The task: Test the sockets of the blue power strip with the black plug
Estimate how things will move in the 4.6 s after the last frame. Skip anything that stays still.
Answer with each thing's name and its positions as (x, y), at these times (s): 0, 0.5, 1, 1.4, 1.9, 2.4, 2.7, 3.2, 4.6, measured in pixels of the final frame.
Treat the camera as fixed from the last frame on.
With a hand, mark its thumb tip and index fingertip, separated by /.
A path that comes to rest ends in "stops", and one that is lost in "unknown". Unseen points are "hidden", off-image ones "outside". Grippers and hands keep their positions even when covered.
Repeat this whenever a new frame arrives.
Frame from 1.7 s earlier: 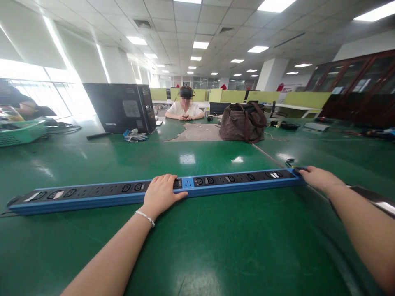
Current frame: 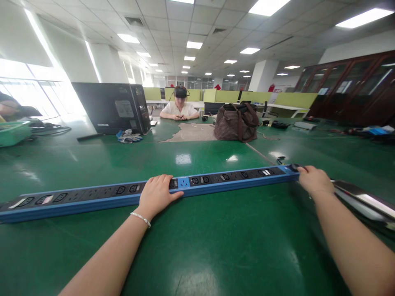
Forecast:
black plug with cord: (296, 168) (285, 167) (282, 166) (283, 167) (281, 168) (282, 169) (282, 168) (281, 168) (259, 164)
right hand: (298, 166)/(300, 170) (288, 167)/(289, 165) (285, 166)/(286, 164) (284, 167)/(284, 165) (283, 168)/(284, 166) (284, 171)/(284, 166) (284, 171)/(284, 165) (286, 170)/(284, 166) (264, 163)/(262, 160)

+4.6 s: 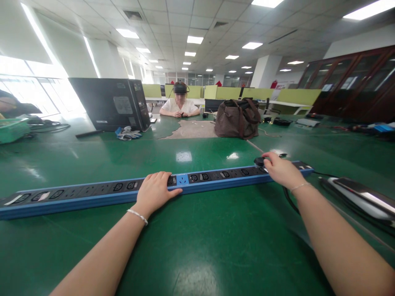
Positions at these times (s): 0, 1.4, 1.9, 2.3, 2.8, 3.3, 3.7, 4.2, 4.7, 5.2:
black plug with cord: (260, 161) (258, 168) (256, 169) (257, 168) (257, 168) (257, 168) (260, 160) (245, 168) (228, 171) (219, 170)
right hand: (266, 160)/(264, 157) (256, 167)/(257, 166) (257, 167)/(257, 167) (257, 167)/(257, 167) (257, 167)/(256, 167) (258, 165)/(258, 165) (260, 158)/(260, 158) (247, 165)/(246, 165) (229, 168)/(228, 169) (219, 168)/(220, 169)

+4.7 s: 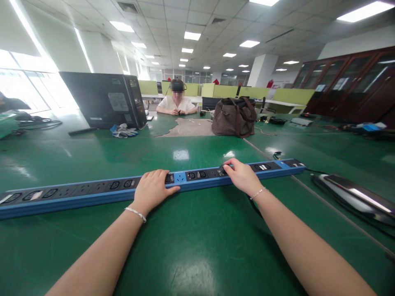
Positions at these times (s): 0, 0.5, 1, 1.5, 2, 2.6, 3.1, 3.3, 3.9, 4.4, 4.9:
black plug with cord: (225, 169) (216, 168) (215, 169) (214, 171) (214, 171) (230, 155) (213, 167) (211, 167) (216, 168) stops
right hand: (226, 166)/(225, 167) (215, 166)/(216, 167) (215, 167)/(217, 168) (212, 170)/(214, 170) (213, 170)/(215, 169) (227, 154)/(228, 152) (215, 165)/(212, 164) (211, 166)/(209, 164) (217, 165)/(214, 164) (216, 167)/(214, 166) (215, 169)/(213, 168)

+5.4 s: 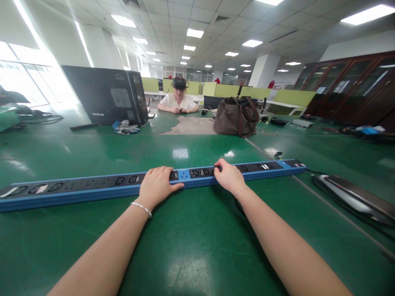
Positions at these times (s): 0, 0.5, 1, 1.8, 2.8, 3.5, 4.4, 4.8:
black plug with cord: (218, 169) (218, 169) (252, 151) (258, 163) (255, 166) (255, 166) (219, 168) (198, 169)
right hand: (217, 169)/(216, 167) (217, 169)/(215, 167) (256, 148)/(255, 146) (258, 162)/(256, 162) (254, 165)/(251, 163) (255, 165)/(251, 163) unknown

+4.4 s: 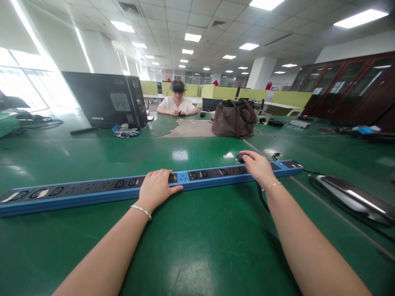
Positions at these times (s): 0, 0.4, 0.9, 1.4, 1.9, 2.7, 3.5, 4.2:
black plug with cord: (217, 170) (197, 171) (186, 172) (181, 176) stops
left hand: (181, 186)/(172, 172) (182, 187)/(172, 173) (182, 187)/(172, 174) (178, 184)/(172, 174) (183, 187)/(173, 174) (181, 185)/(175, 172) (184, 180)/(188, 168) (183, 176)/(184, 169)

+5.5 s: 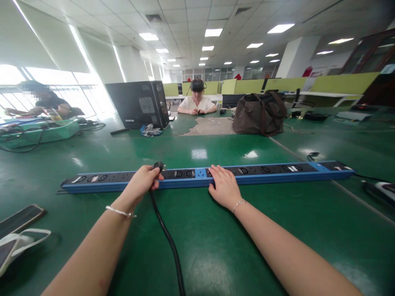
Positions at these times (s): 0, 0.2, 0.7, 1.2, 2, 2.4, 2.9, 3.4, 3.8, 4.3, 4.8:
black plug with cord: (158, 167) (160, 169) (164, 172) (166, 172) (166, 173) (167, 173) (167, 173) (167, 173) (149, 162) (141, 166) (128, 168)
left hand: (162, 169)/(163, 172) (161, 171)/(157, 174) (163, 173)/(160, 175) (167, 174)/(162, 175) (168, 174)/(162, 175) (168, 173)/(162, 175) (168, 172)/(162, 175) (169, 172)/(162, 175) (151, 160)/(143, 166) (143, 163)/(135, 169) unknown

